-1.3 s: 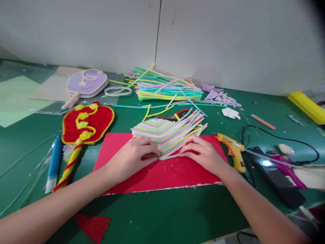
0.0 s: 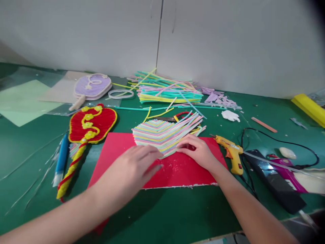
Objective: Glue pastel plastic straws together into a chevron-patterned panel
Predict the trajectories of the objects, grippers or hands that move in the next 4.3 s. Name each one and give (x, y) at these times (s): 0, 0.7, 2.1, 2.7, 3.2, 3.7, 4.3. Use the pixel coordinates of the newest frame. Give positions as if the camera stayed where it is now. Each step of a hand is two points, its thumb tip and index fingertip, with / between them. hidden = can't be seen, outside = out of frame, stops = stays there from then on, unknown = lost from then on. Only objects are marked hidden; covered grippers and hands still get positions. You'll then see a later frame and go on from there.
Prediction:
left hand: (161, 167)/(166, 158) (165, 189)/(152, 162) (163, 180)/(151, 160) (162, 179)/(157, 161) (162, 180)/(159, 161) (122, 152)/(117, 150) (157, 180)/(156, 158)

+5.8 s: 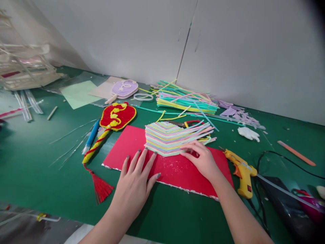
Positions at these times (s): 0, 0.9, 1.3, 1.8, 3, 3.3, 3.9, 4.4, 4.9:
left hand: (157, 173)/(156, 154) (156, 171)/(155, 154) (156, 174)/(155, 156) (175, 180)/(164, 159) (169, 177)/(162, 158) (169, 176)/(163, 158) (167, 172)/(164, 157) (160, 152)/(163, 148) (164, 150)/(166, 151)

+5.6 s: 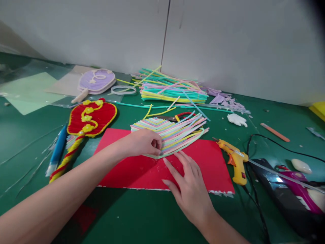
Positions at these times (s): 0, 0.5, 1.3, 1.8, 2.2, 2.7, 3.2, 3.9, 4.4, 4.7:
yellow hot glue gun: (236, 157) (236, 157) (236, 157) (236, 157) (236, 157) (236, 157) (236, 157) (245, 153) (227, 135) (210, 131)
left hand: (160, 153)/(158, 152) (160, 153)/(158, 152) (160, 153)/(157, 152) (160, 154)/(157, 153) (161, 153)/(157, 154) (160, 154)/(157, 153) (159, 151)/(159, 154) (154, 158)/(165, 149) (147, 157)/(166, 150) (153, 152)/(168, 148)
right hand: (166, 179)/(165, 160) (167, 179)/(165, 160) (170, 175)/(170, 156) (170, 175)/(169, 156) (169, 175)/(169, 156) (169, 174)/(170, 154) (222, 161)/(219, 158) (247, 161)/(244, 162) (214, 146)/(226, 143) (200, 140)/(207, 139)

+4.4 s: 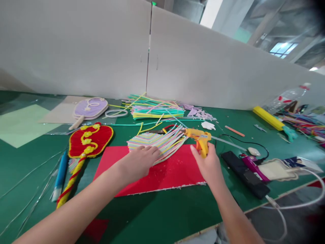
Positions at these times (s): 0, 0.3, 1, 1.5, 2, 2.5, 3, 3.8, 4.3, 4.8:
pastel chevron straw panel: (156, 144) (155, 143) (156, 147) (157, 144) (157, 141) (157, 139) (159, 138) stops
yellow hot glue gun: (200, 137) (189, 137) (187, 143) (174, 153) (184, 148) (192, 138) (196, 137) (193, 137) (198, 137) (191, 138)
left hand: (146, 164)/(160, 157) (150, 160)/(161, 154) (146, 137)/(147, 137) (157, 165)/(157, 154) (152, 152)/(157, 153) (154, 148)/(157, 146) (153, 146)/(161, 146) (158, 148)/(162, 146) (156, 145)/(160, 144) (155, 144)/(159, 143)
right hand: (192, 146)/(201, 143) (184, 144)/(189, 143) (181, 150)/(179, 154) (174, 160)/(175, 160) (181, 155)/(184, 153) (184, 146)/(191, 147) (186, 146)/(195, 147) (186, 146)/(193, 146) (189, 145)/(196, 146) unknown

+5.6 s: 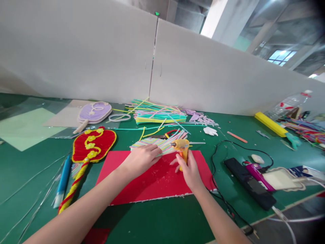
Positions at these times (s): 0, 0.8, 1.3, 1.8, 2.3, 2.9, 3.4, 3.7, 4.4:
yellow hot glue gun: (183, 146) (185, 139) (183, 138) (188, 143) (193, 137) (183, 139) (188, 149) (196, 148) (196, 147)
right hand: (178, 154)/(179, 152) (181, 147)/(179, 140) (179, 147)/(180, 144) (182, 152)/(184, 146) (189, 142)/(183, 136) (181, 145)/(179, 141) (185, 158)/(188, 157) (190, 156)/(193, 156) (187, 155)/(191, 154)

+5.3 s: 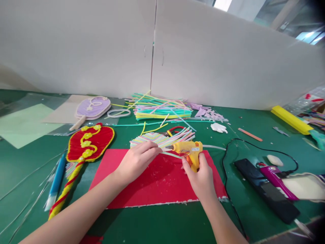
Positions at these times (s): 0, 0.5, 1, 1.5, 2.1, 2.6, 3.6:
yellow hot glue gun: (190, 149) (193, 154) (194, 154) (192, 154) (191, 154) (192, 154) (198, 154)
right hand: (184, 159)/(190, 157) (190, 162)/(194, 164) (190, 162)/(195, 162) (190, 162)/(194, 162) (190, 164)/(193, 163) (192, 163)/(194, 163) (197, 163)/(200, 161)

